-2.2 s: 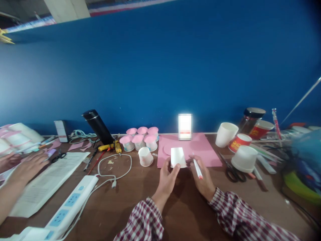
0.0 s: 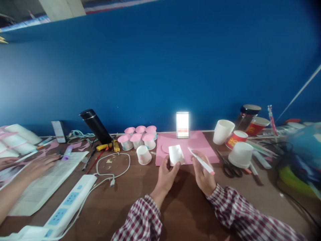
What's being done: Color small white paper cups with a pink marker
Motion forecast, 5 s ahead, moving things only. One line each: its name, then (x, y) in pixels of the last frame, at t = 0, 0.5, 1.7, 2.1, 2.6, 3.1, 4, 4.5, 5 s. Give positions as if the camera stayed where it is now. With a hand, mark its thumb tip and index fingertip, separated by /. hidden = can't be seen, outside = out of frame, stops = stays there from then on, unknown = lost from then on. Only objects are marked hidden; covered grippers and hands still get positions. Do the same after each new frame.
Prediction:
left hand: (180, 161)/(176, 155) (182, 163)/(177, 155) (182, 164)/(177, 154) (183, 164)/(176, 154) (173, 160)/(175, 156) (178, 162)/(178, 155) (180, 164)/(178, 155) stops
right hand: (194, 159)/(192, 153) (192, 160)/(190, 156) (190, 162)/(189, 157) (194, 159)/(192, 156) (194, 162)/(191, 160) (194, 162)/(191, 160) (190, 165)/(188, 164) stops

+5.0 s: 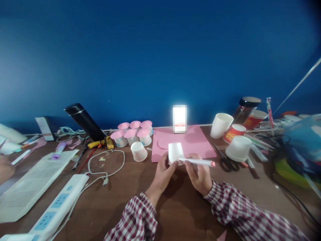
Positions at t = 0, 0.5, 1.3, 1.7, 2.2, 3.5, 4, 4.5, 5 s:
pink marker with white barrel: (197, 161) (196, 161) (199, 159) (200, 157) (202, 154) stops
right hand: (187, 161)/(184, 160) (186, 161)/(184, 159) (188, 158)/(184, 158) (190, 156)/(187, 156) (192, 154)/(189, 154) stops

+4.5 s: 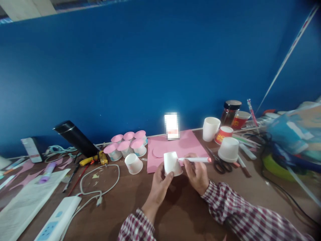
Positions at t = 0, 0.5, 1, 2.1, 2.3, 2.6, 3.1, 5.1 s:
pink marker with white barrel: (195, 159) (195, 161) (191, 167) (191, 166) stops
right hand: (186, 160)/(183, 161) (185, 162)/(183, 161) (182, 167)/(179, 165) (181, 165)/(178, 164) (181, 166)/(178, 165) (181, 166)/(178, 165) (181, 165)/(179, 165) (182, 163)/(180, 164)

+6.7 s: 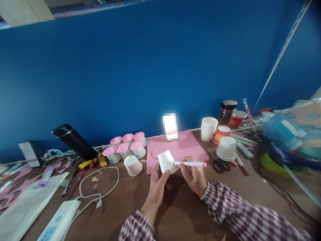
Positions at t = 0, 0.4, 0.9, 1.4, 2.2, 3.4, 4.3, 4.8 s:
pink marker with white barrel: (191, 163) (191, 163) (192, 163) (190, 166) (189, 172) (189, 169) stops
right hand: (182, 164)/(179, 165) (182, 163)/(180, 163) (183, 163)/(181, 163) (181, 166)/(178, 165) (179, 169)/(177, 169) (180, 167)/(178, 166) stops

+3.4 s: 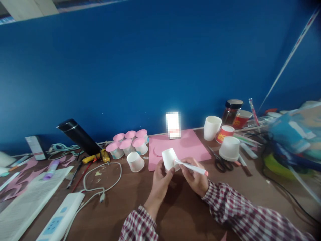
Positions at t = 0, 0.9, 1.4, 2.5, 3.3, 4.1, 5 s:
left hand: (173, 167)/(169, 158) (174, 167)/(169, 158) (175, 168)/(170, 159) (178, 171)/(171, 160) stops

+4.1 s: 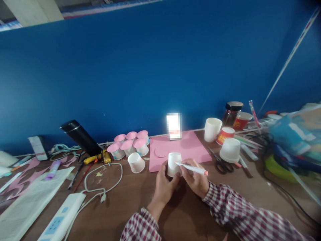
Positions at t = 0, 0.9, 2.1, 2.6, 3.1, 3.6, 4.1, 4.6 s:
small white paper cup: (175, 164) (175, 164) (168, 159) stops
left hand: (179, 172)/(173, 160) (179, 172)/(173, 161) (169, 167)/(168, 157) stops
right hand: (182, 166)/(181, 166) (184, 164)/(182, 165) (186, 161)/(182, 156) stops

